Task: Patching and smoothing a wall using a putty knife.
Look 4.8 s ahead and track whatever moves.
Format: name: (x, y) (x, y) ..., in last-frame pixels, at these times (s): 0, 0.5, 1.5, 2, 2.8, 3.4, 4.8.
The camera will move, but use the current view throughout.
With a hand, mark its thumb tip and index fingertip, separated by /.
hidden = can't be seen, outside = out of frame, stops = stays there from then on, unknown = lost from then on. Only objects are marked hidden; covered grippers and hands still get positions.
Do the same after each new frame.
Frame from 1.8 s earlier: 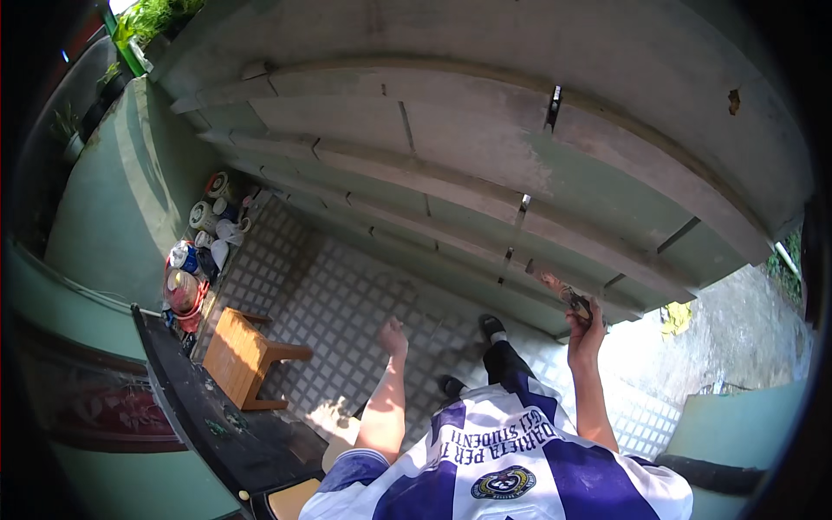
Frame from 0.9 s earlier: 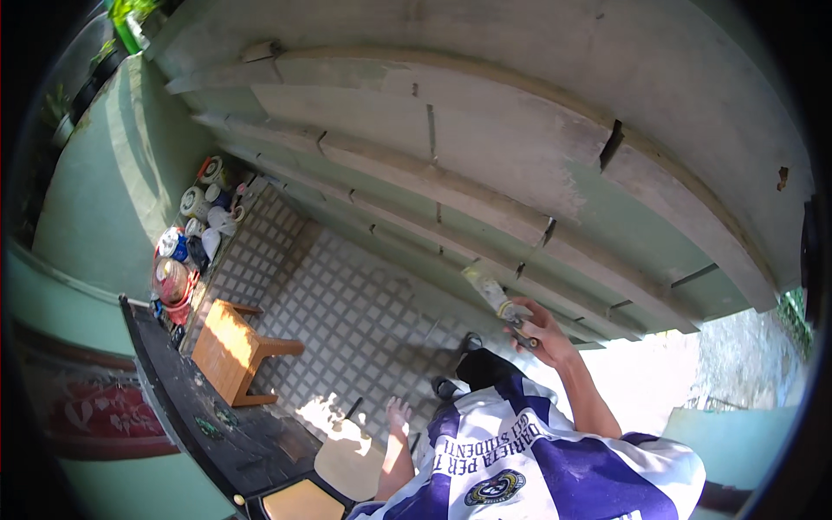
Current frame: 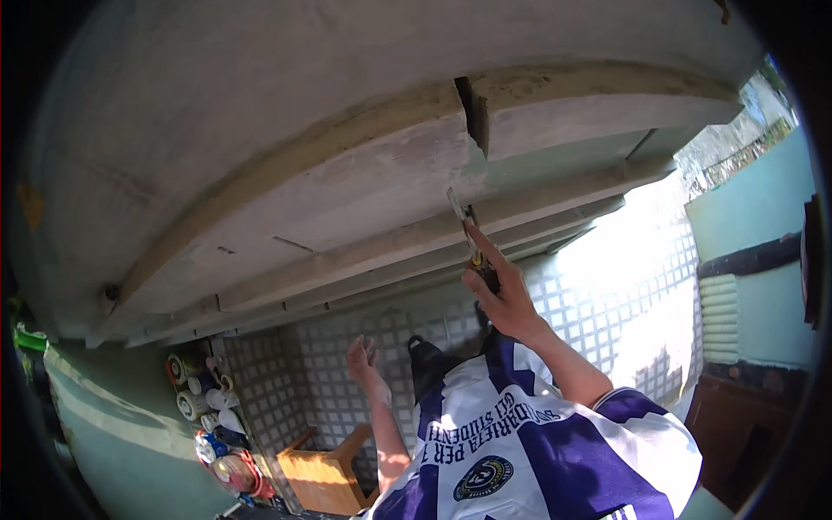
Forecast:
putty knife with dark handle: (473, 250) (432, 218) (473, 179) (510, 252) (531, 253) (541, 212) (534, 198)
left hand: (358, 348)/(357, 340) (301, 317)/(302, 309) (333, 292)/(333, 276) (328, 290)/(338, 272) (330, 295)/(343, 275) (333, 294)/(346, 273) (336, 280)/(350, 273)
right hand: (470, 279)/(473, 225) (417, 240)/(443, 194) (453, 189)/(496, 156) (501, 256)/(528, 230) (537, 283)/(526, 229) (629, 229)/(582, 242) (604, 187)/(581, 221)

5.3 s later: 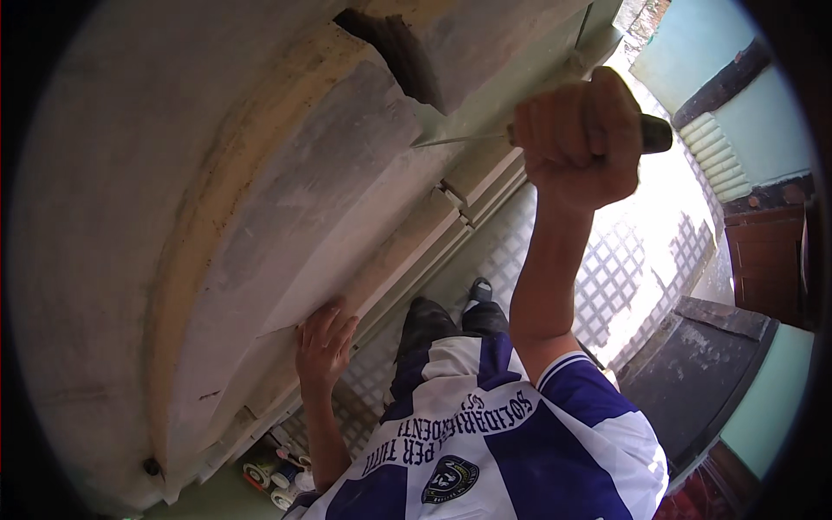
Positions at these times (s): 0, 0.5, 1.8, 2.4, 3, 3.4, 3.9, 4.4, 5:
putty knife with dark handle: (526, 134) (526, 133) (492, 110) (518, 127) (546, 150) (518, 141) (519, 137) (520, 138) (526, 152)
left hand: (345, 330)/(353, 319) (349, 327)/(354, 315) (450, 396)/(423, 391) (337, 398)/(320, 399) (261, 368)/(284, 377) (267, 371)/(290, 372) stops
right hand: (620, 86)/(604, 139) (591, 77)/(585, 129) (454, 121)/(481, 137) (473, 114)/(506, 134) (510, 157)/(533, 162) (486, 138)/(513, 151) (496, 150)/(521, 150) (494, 137)/(518, 145) (532, 141)/(558, 161)

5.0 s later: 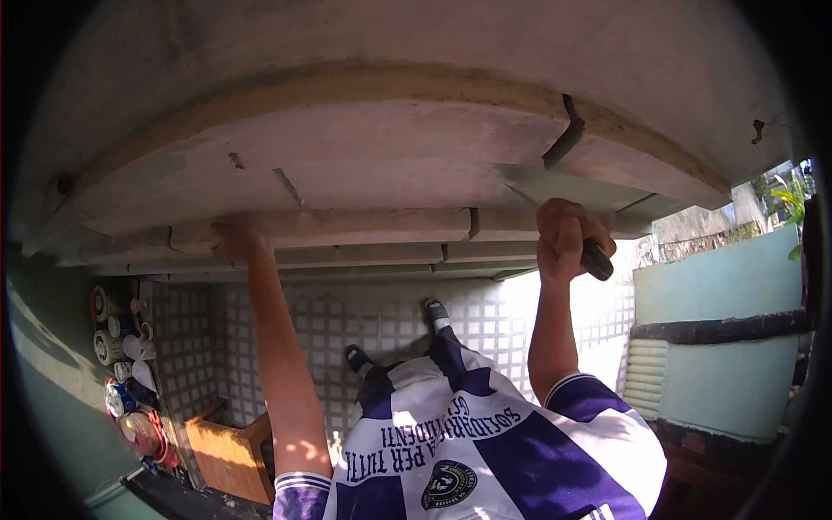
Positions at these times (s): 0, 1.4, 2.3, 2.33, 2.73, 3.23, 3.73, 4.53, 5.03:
putty knife with dark handle: (559, 225) (569, 211) (554, 209) (560, 212) (566, 213) (559, 209) (562, 210) stops
right hand: (569, 221)/(568, 245) (608, 211)/(593, 238) (600, 214)/(585, 244) (603, 219)/(587, 248) (609, 218)/(589, 244) (601, 208)/(586, 238) (604, 212)/(587, 240) stops

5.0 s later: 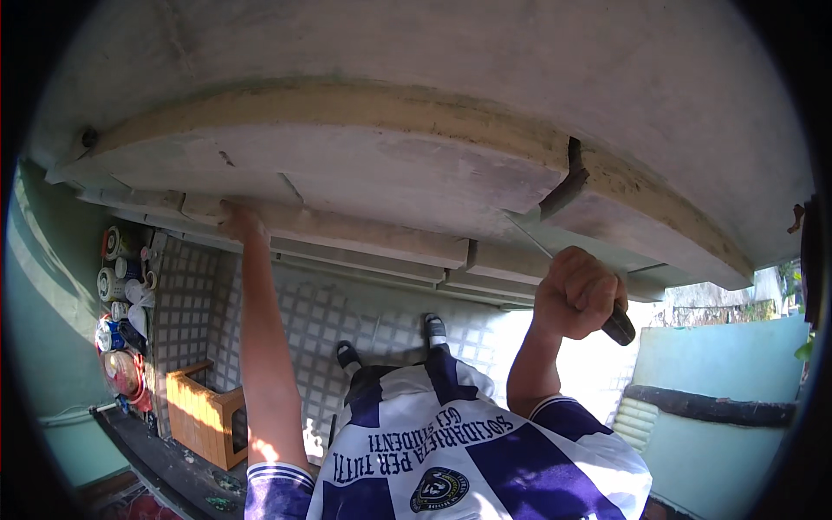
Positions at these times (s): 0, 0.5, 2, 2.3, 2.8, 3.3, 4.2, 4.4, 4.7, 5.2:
putty knife with dark handle: (564, 270) (556, 269) (558, 272) (570, 273) (569, 278) (562, 273) (536, 263) (538, 265) (530, 264) (527, 263)
right hand: (606, 282)/(584, 303) (594, 275)/(573, 298) (590, 272)/(571, 297) (605, 279)/(584, 302) (603, 282)/(580, 305) (592, 274)/(572, 296) (568, 258)/(554, 287) (570, 266)/(553, 292) (551, 258)/(540, 285) (561, 269)/(547, 289)

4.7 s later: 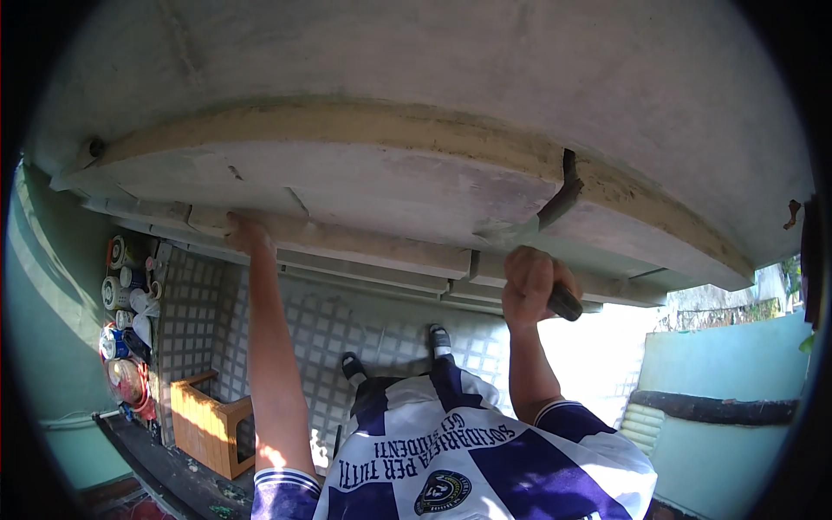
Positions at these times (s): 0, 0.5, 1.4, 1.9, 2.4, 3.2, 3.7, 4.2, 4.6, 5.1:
putty knife with dark handle: (530, 273) (527, 272) (537, 273) (540, 274) (531, 278) (516, 264) (541, 275) (552, 271) (562, 267) (543, 277)
right hand: (550, 267)/(540, 294) (560, 278)/(547, 298) (570, 276)/(554, 300) (558, 267)/(545, 291) (533, 263)/(530, 291) (519, 254)/(516, 280) (588, 269)/(574, 278) (617, 274)/(590, 293) (612, 266)/(591, 282) (586, 275)/(569, 291)

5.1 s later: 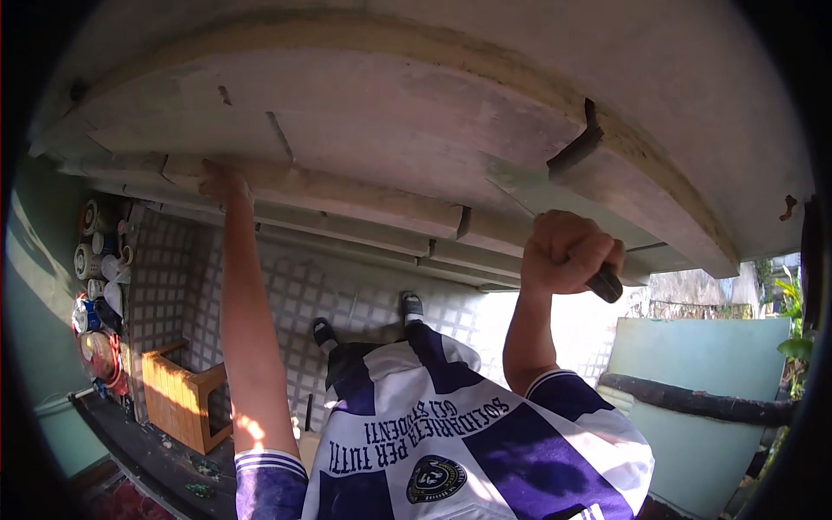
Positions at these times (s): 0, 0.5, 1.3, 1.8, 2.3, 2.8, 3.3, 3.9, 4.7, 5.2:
right hand: (594, 229)/(574, 247) (598, 228)/(576, 242) (598, 226)/(580, 243) (613, 235)/(596, 249) (598, 225)/(582, 245) (613, 233)/(595, 252) (599, 223)/(583, 239) (602, 222)/(581, 239) (606, 226)/(585, 240) (606, 232)/(588, 242)

